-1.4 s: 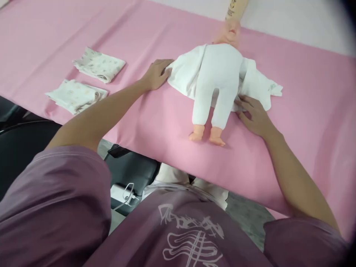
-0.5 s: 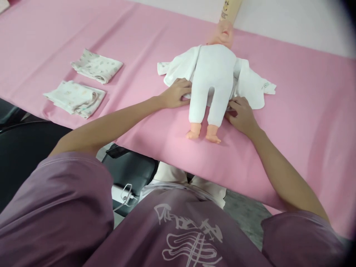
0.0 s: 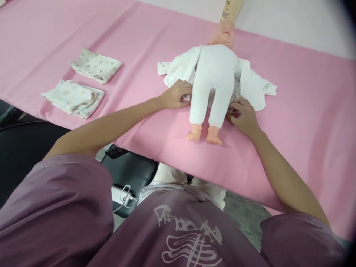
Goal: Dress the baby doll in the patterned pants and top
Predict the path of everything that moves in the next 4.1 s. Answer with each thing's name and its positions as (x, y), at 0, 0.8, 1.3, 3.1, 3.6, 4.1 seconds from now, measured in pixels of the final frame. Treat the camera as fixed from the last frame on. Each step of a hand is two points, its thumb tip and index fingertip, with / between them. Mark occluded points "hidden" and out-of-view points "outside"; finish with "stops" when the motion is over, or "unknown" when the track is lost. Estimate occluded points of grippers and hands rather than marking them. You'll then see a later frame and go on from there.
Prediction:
left hand: (195, 104)/(194, 100) (196, 104)/(194, 100) (196, 109)/(199, 108) unknown

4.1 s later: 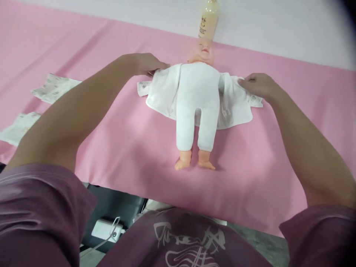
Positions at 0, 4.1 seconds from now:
left hand: (172, 68)/(164, 75) (147, 91)/(147, 89)

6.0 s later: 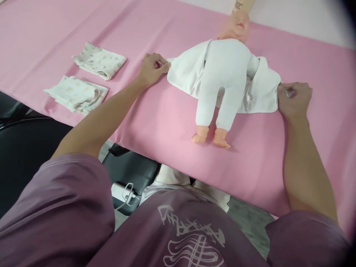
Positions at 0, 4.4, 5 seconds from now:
right hand: (278, 91)/(278, 88) (291, 95)/(299, 84) (283, 97)/(290, 93)

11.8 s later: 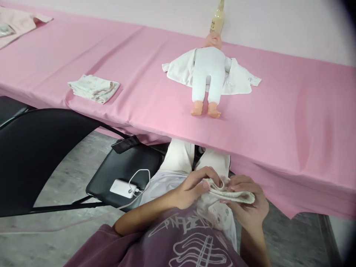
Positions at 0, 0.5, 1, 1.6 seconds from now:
patterned baby garment: (225, 199) (216, 205) (206, 207) (200, 203)
left hand: (213, 188)/(218, 190) (204, 235)/(214, 184) (216, 222)/(218, 189) (212, 218)/(208, 190)
right hand: (222, 194)/(232, 192) (213, 199)/(228, 188) (215, 192)/(220, 191) (203, 204)/(209, 187)

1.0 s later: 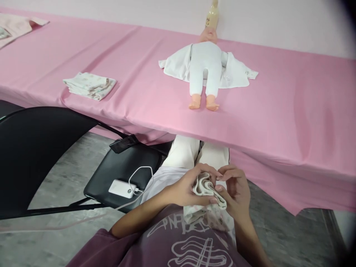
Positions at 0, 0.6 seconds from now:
left hand: (218, 213)/(219, 178) (214, 209)/(209, 180)
right hand: (215, 183)/(221, 181) (205, 197)/(210, 179)

